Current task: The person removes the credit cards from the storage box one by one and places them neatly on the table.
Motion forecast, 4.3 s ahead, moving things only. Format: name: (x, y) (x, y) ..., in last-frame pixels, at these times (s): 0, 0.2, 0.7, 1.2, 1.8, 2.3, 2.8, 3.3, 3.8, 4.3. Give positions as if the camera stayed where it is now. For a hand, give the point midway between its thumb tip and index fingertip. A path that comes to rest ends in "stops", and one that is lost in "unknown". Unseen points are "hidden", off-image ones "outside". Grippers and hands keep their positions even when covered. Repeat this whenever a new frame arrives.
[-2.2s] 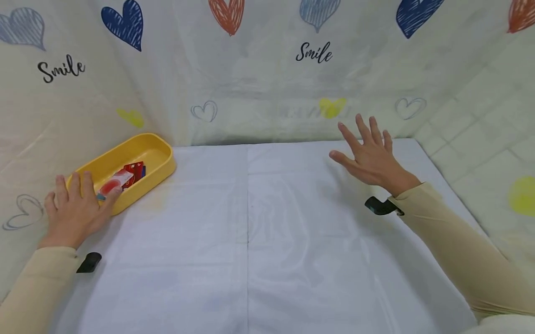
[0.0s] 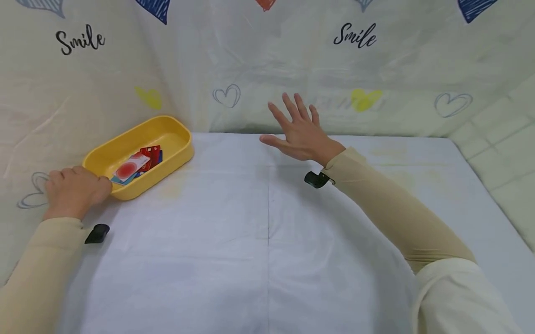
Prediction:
yellow plastic storage box: (139, 158) (139, 157) (149, 161) (159, 166) (166, 170) (171, 173) (175, 174) (181, 177) (188, 180) (193, 183)
left hand: (94, 187) (95, 187) (99, 179) (110, 173) (119, 174) (123, 176) (128, 178) (135, 179) (142, 183) (149, 185)
right hand: (273, 119) (264, 119) (241, 124) (218, 134) (211, 145) (221, 154) (230, 160) (236, 165) (243, 170) (249, 174)

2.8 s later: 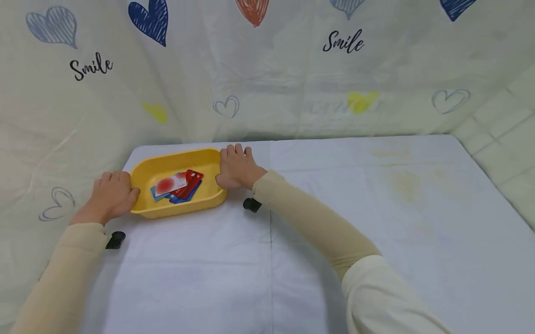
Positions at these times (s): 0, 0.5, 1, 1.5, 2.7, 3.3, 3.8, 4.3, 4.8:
yellow plastic storage box: (179, 183) (185, 185) (190, 188) (195, 190) (209, 196) (214, 198) (217, 199) (219, 201) (222, 201)
left hand: (136, 187) (142, 189) (149, 192) (155, 193) (169, 198) (173, 199) (175, 199) (177, 199) (180, 199)
right hand: (230, 167) (236, 171) (243, 176) (248, 179) (264, 187) (270, 190) (273, 192) (275, 194) (279, 194)

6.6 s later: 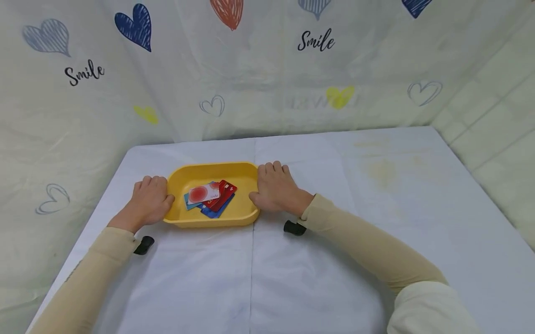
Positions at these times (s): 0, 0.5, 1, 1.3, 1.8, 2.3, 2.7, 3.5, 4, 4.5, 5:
yellow plastic storage box: (212, 195) (216, 195) (227, 196) (234, 195) (250, 195) (262, 194) (269, 196) (277, 198) stops
left hand: (174, 195) (178, 194) (188, 195) (194, 195) (209, 196) (218, 196) (223, 197) (230, 201) (234, 202) (235, 200) (236, 195)
right hand: (265, 186) (270, 187) (281, 187) (288, 187) (304, 187) (316, 187) (324, 190) (333, 193) (338, 196) (331, 187) (297, 164)

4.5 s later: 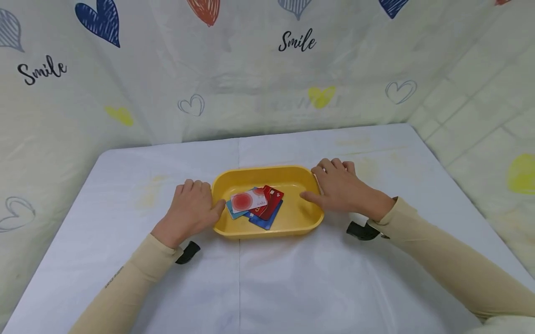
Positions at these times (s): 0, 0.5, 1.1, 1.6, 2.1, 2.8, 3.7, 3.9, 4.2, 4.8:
right hand: (316, 185) (282, 164) (242, 158) (228, 173) (232, 179) (240, 195) (246, 201) (245, 201) stops

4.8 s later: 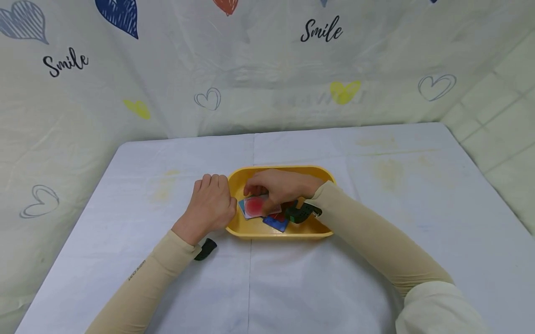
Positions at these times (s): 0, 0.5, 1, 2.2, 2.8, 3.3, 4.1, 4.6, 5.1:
white card with red circles: (262, 206) (265, 208) (266, 210) (268, 216) (265, 216) (262, 212) (260, 200) (257, 190) (264, 183)
right hand: (260, 205) (266, 207) (266, 207) (267, 205) (264, 205) (264, 198) (263, 187) (264, 177) (275, 170)

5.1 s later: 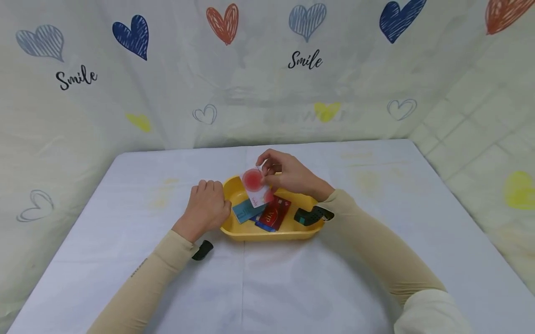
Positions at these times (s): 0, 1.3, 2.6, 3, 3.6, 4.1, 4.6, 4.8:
white card with red circles: (257, 186) (294, 170) (329, 168) (336, 170) (340, 172) (340, 179) (335, 188) (333, 190)
right hand: (266, 174) (308, 158) (345, 157) (353, 159) (357, 161) (354, 169) (348, 178) (347, 180)

